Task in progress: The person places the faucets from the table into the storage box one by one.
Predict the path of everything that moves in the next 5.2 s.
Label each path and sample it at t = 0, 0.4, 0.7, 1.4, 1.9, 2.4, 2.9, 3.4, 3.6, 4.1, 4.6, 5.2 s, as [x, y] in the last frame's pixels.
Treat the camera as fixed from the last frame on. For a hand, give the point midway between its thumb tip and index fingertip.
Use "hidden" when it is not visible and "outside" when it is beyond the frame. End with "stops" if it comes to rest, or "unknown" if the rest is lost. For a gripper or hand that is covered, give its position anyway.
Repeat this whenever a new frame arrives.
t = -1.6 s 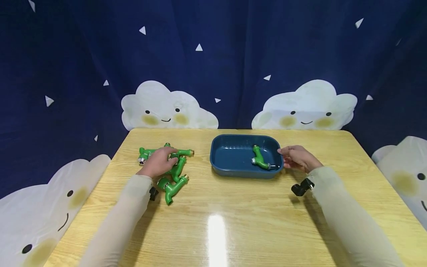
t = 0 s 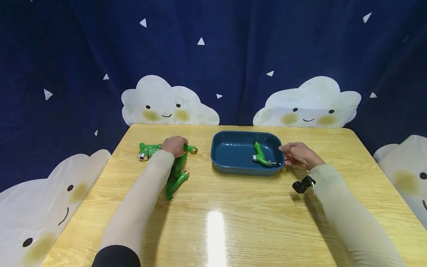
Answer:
left hand: [187, 147] [187, 146] [190, 144] [196, 150] [198, 151] [199, 148] [193, 144] stops

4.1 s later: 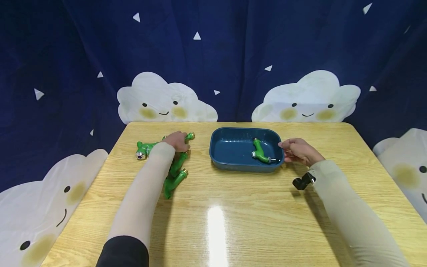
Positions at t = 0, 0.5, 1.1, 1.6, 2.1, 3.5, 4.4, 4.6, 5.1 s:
left hand: [190, 140] [190, 140] [191, 142] [192, 140] [193, 140] [194, 138] [198, 136] stops

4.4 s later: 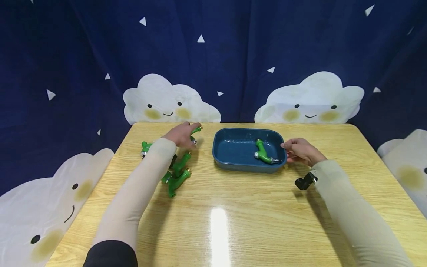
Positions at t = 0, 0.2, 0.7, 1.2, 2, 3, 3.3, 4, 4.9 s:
green faucet with chrome cap: [193, 134] [193, 134] [195, 135] [201, 134] [216, 134] [225, 136] [230, 136] [236, 137] [240, 139]
left hand: [201, 136] [201, 136] [204, 137] [210, 136] [225, 136] [232, 139] [237, 140] [243, 141] [246, 143]

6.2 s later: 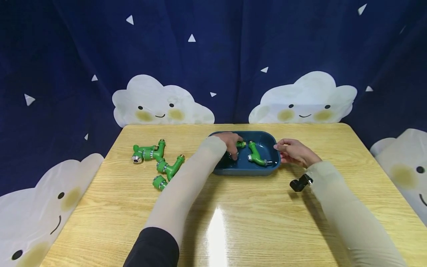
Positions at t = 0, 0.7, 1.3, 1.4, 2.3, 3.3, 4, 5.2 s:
left hand: [242, 148] [241, 148] [244, 150] [244, 149] [245, 149] [247, 138] [222, 132] [177, 153]

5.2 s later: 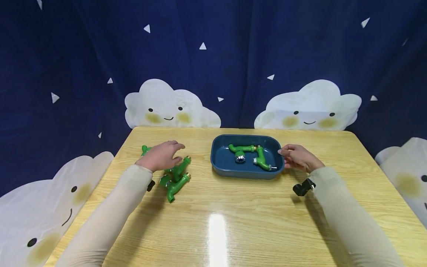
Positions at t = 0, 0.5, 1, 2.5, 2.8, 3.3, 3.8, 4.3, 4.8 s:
left hand: [185, 153] [184, 162] [184, 167] stops

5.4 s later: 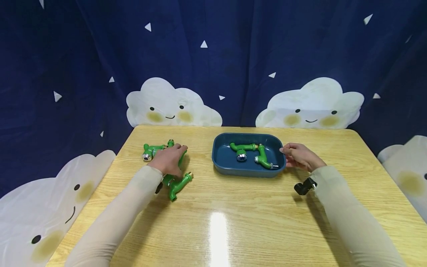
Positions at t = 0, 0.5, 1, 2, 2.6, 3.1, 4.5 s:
green faucet with green knob: [180, 161] [184, 155] [190, 149] [218, 144] [225, 145] [232, 147] hidden
left hand: [186, 161] [192, 154] [198, 148] [226, 145] [233, 147] [239, 148] [242, 150]

